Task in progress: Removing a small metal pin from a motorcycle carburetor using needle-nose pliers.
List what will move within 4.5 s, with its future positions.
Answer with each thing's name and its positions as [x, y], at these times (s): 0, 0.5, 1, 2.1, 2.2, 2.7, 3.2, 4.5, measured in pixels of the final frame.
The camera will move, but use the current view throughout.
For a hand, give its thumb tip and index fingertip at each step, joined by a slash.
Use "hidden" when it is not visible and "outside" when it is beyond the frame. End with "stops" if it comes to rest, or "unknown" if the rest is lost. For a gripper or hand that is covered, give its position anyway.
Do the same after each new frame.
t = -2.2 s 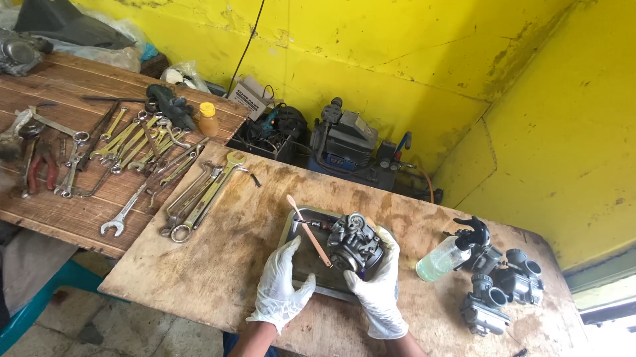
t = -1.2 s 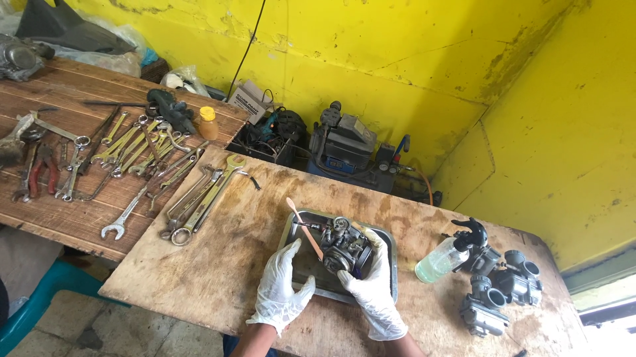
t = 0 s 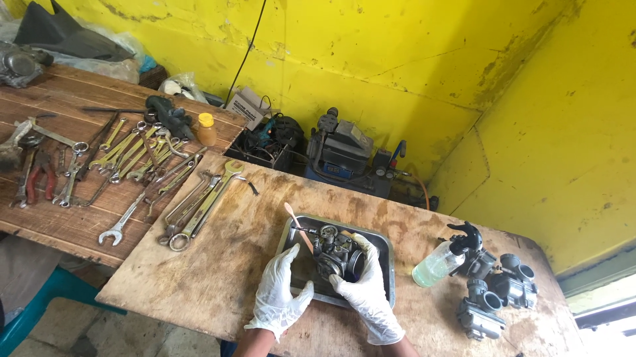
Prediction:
dark metal carburetor with floats: [336, 255] [320, 262] [314, 261] [320, 261] [319, 262] [322, 264] [321, 268] [318, 270]
red-handled pliers: [41, 174] [41, 174] [41, 174] [41, 174] [41, 174] [41, 174] [41, 174] [70, 222]
left hand: [309, 282]/[297, 248] [304, 283]/[282, 242] [304, 281]/[281, 244] [306, 281]/[287, 244] [306, 281]/[287, 243] [306, 280]/[287, 242] [272, 275]/[254, 242] [116, 231]/[73, 220]
right hand: [331, 275]/[351, 235] [319, 284]/[333, 241] [310, 284]/[323, 233] [323, 282]/[334, 243] stops

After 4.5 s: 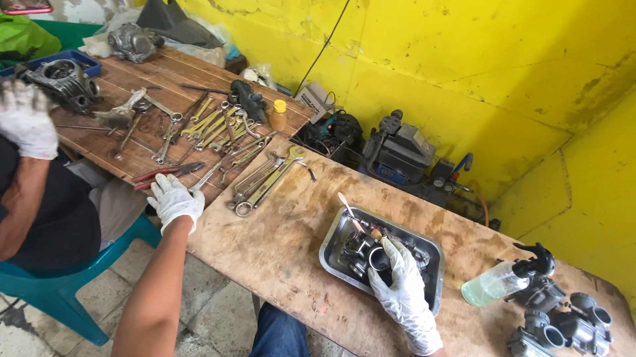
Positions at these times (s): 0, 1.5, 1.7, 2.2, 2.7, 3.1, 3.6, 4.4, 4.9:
dark metal carburetor with floats: [368, 258] [372, 255] [372, 254] [386, 258] [386, 258] [386, 258] [383, 252] [369, 245] [369, 244]
red-handled pliers: [169, 174] [190, 158] [207, 144] [352, 199] [462, 294] [467, 316] [442, 305] [406, 261] [405, 258]
left hand: [197, 190]/[167, 175] [192, 167]/[186, 179] [195, 153]/[194, 162] [328, 211]/[324, 230] [422, 281]/[434, 288] [404, 259]/[399, 232] [381, 263]/[388, 217] [364, 256]/[385, 225] [364, 255]/[384, 225]
right hand: [372, 268]/[384, 238] [372, 270]/[387, 236] [373, 270]/[387, 236] [394, 268]/[406, 242] [419, 311]/[421, 290] [441, 341]/[440, 319] [435, 345]/[425, 329] [423, 286]/[426, 274] [420, 279]/[433, 266]

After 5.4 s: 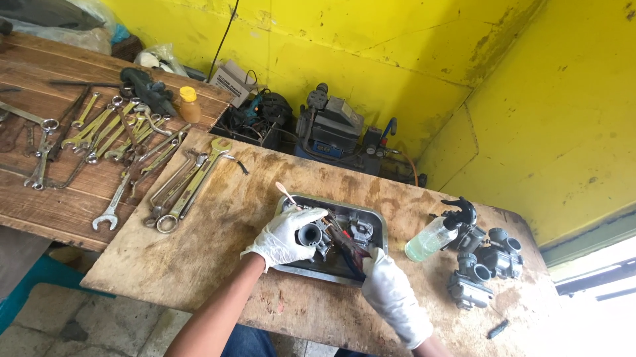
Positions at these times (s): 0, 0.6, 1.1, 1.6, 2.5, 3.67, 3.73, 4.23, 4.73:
dark metal carburetor with floats: [313, 237] [325, 237] [325, 239] [320, 240] [318, 242] [326, 242] stops
red-handled pliers: [347, 246] [360, 243] [376, 265] [364, 279] [353, 279] [357, 287] [357, 287] [353, 284] [355, 282]
left hand: [312, 247]/[326, 212] [330, 246]/[341, 217] [326, 251]/[339, 217] [323, 252]/[339, 218] [318, 258]/[339, 225] [327, 253]/[348, 228] stops
right hand: [373, 265]/[370, 264] [380, 270]/[376, 262] [392, 291]/[373, 286] [386, 315]/[361, 306] [360, 321]/[352, 310] [368, 333]/[342, 297] [366, 331]/[343, 300] [357, 323]/[350, 304] [361, 321]/[348, 313]

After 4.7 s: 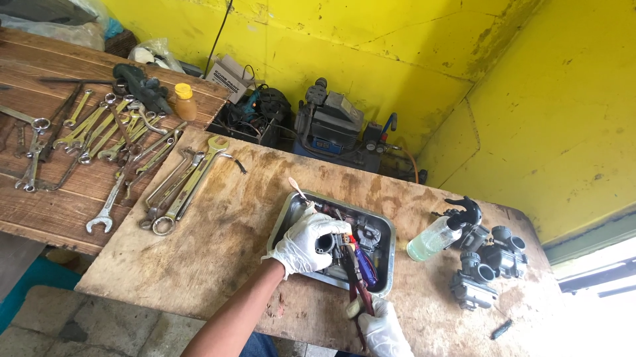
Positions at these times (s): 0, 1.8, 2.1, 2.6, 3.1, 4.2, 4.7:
red-handled pliers: [357, 283] [348, 288] [349, 289] [350, 285] [362, 292] [342, 287] [343, 287]
right hand: [363, 322]/[350, 314] [346, 326]/[351, 312] [349, 331]/[351, 290] [351, 330]/[350, 315] [365, 336]/[357, 325] [349, 331]/[349, 313] [344, 334]/[349, 316]

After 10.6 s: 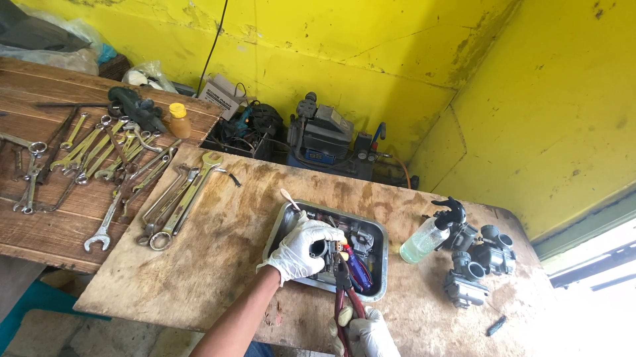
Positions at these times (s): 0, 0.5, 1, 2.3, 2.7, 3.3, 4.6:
dark metal carburetor with floats: [323, 250] [325, 248] [324, 249] [323, 246] [322, 246] [322, 246] [311, 242]
red-handled pliers: [344, 290] [350, 292] [356, 294] [356, 270] [354, 271] [355, 270] hidden
left hand: [321, 254]/[345, 240] [324, 260]/[343, 239] [323, 261]/[343, 231] [323, 257]/[342, 230] [323, 257]/[341, 229] [324, 257]/[341, 229] [316, 251]/[330, 230]

